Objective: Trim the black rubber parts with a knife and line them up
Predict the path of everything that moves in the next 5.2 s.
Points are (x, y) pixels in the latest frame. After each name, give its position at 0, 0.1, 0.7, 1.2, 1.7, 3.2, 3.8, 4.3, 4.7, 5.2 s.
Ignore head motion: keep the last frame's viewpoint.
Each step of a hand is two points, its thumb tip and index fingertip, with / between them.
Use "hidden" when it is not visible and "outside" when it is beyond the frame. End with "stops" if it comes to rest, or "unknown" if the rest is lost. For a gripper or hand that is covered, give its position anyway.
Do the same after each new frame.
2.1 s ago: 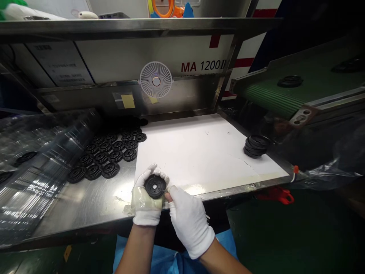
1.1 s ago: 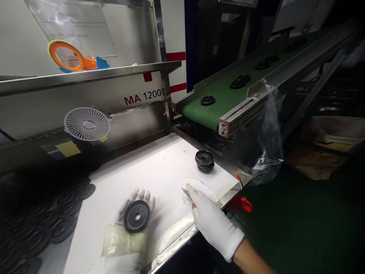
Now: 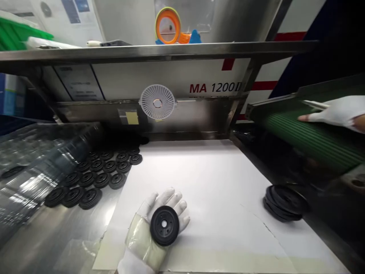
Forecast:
black round rubber part: (165, 225) (159, 223) (139, 237) (121, 217) (107, 200) stops
black round rubber part: (275, 163) (261, 174) (202, 220) (174, 223) outside (140, 235) (139, 233) (138, 233) (138, 233) (139, 230)
cream-handled utility knife: (304, 268) (282, 258) (213, 230) (180, 244) outside (155, 250) (152, 254) (151, 252) (145, 257) (144, 258)
left hand: (159, 198)/(170, 190) (151, 197)/(163, 188) (126, 213)/(140, 202) (103, 191)/(96, 194) outside/(139, 271) (134, 218)/(138, 214) (131, 217)/(135, 211) (129, 219)/(133, 211) (128, 225)/(140, 205) (129, 223)/(138, 204)

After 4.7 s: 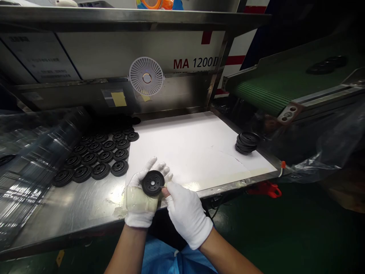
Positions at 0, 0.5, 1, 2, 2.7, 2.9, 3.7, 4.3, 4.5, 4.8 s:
cream-handled utility knife: (165, 188) (164, 189) (163, 190) (162, 191) (167, 188) (163, 192) (169, 189) (174, 189) (175, 189) (185, 189)
right hand: (167, 190)/(168, 195) (166, 191)/(167, 197) (165, 191)/(167, 197) (164, 194)/(164, 200) (170, 191)/(170, 196) (167, 194)/(166, 200) (170, 193)/(170, 200) (175, 189)/(175, 204) (175, 190)/(176, 204) (184, 188)/(183, 202)

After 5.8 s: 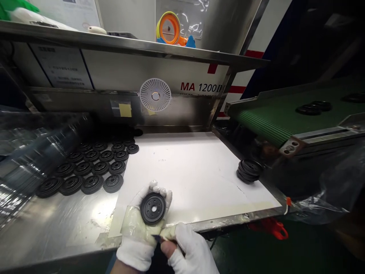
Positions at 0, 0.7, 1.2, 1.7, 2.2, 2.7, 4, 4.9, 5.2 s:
black round rubber part: (153, 209) (152, 203) (151, 214) (143, 222) (141, 219) (142, 225) (142, 226) (150, 230) (149, 230)
cream-handled utility knife: (170, 243) (206, 188) (206, 191) (187, 186) (208, 209) (184, 224) (192, 210) (195, 224) (193, 224)
left hand: (151, 189)/(151, 185) (146, 194)/(155, 186) (142, 200)/(158, 189) (139, 206)/(156, 194) (137, 200)/(157, 194) (141, 202)/(157, 196) (139, 203)/(159, 197) (147, 206)/(166, 224) (145, 207)/(164, 230)
right hand: (166, 237)/(166, 241) (200, 179)/(197, 176) (196, 183)/(191, 176) (176, 196)/(173, 197) (209, 191)/(199, 172) (178, 226)/(175, 226) (190, 213)/(186, 190) (168, 219)/(168, 227) (164, 219)/(166, 240)

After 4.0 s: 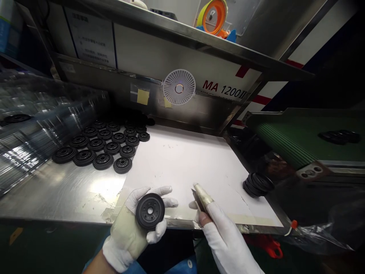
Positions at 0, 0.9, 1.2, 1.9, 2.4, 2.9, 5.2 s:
black round rubber part: (150, 212) (160, 217) (159, 217) (158, 220) (159, 219) (158, 219) hidden
cream-handled utility knife: (202, 209) (210, 225) (208, 224) (204, 221) (205, 222) (205, 221) (349, 194)
left hand: (150, 190)/(169, 189) (158, 194)/(177, 217) (156, 196)/(173, 221) (157, 196)/(173, 227) (158, 195)/(173, 226) (158, 195)/(174, 224) unknown
right hand: (200, 212)/(197, 189) (184, 213)/(178, 220) (179, 212)/(176, 232) (176, 212)/(173, 234) (176, 214)/(174, 233) (176, 212)/(173, 230) (335, 186)/(316, 169)

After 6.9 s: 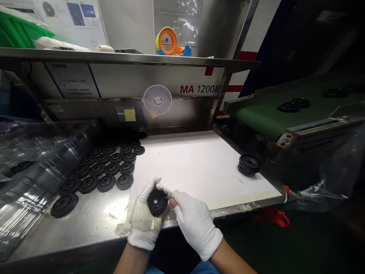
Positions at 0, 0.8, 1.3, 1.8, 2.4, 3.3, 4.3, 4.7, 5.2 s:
black round rubber part: (157, 202) (158, 199) (157, 195) (158, 193) (158, 194) (157, 195) (156, 197) stops
cream-handled utility knife: (171, 198) (171, 201) (167, 206) (169, 204) (169, 206) (168, 207) (169, 202) (169, 204) (169, 207)
left hand: (157, 183)/(158, 178) (155, 185)/(157, 175) (154, 182)/(155, 174) (155, 180)/(153, 173) (156, 180)/(155, 173) (155, 181)/(153, 174) (152, 182)/(151, 176) (155, 184)/(159, 173) (156, 183)/(161, 174)
right hand: (173, 200)/(175, 207) (172, 204)/(173, 210) (169, 207)/(169, 215) (169, 204)/(168, 210) (169, 207)/(169, 214) (170, 208)/(169, 216) (170, 207)/(168, 213) (172, 207)/(171, 213) (172, 209)/(170, 215)

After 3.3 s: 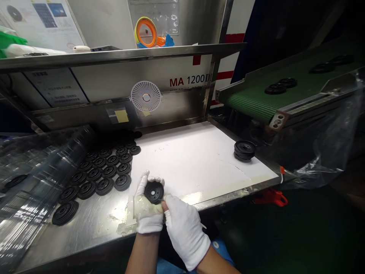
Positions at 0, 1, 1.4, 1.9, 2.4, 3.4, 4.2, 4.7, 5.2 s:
cream-handled utility knife: (166, 202) (166, 197) (167, 198) (167, 201) (168, 199) (214, 179) (179, 196) (169, 204) (182, 198)
left hand: (150, 178)/(148, 172) (147, 180)/(146, 174) (150, 181)/(154, 170) (151, 180)/(156, 171) (152, 181)/(155, 171) (149, 175)/(149, 170) (161, 192)/(158, 188) (160, 197)/(155, 191) (158, 189)/(161, 191)
right hand: (168, 203)/(168, 210) (167, 202)/(166, 207) (169, 201)/(169, 207) (169, 204)/(169, 209) (170, 203)/(170, 209) (207, 183)/(209, 166) (180, 199)/(171, 191) (176, 208)/(165, 195) (180, 201)/(170, 193)

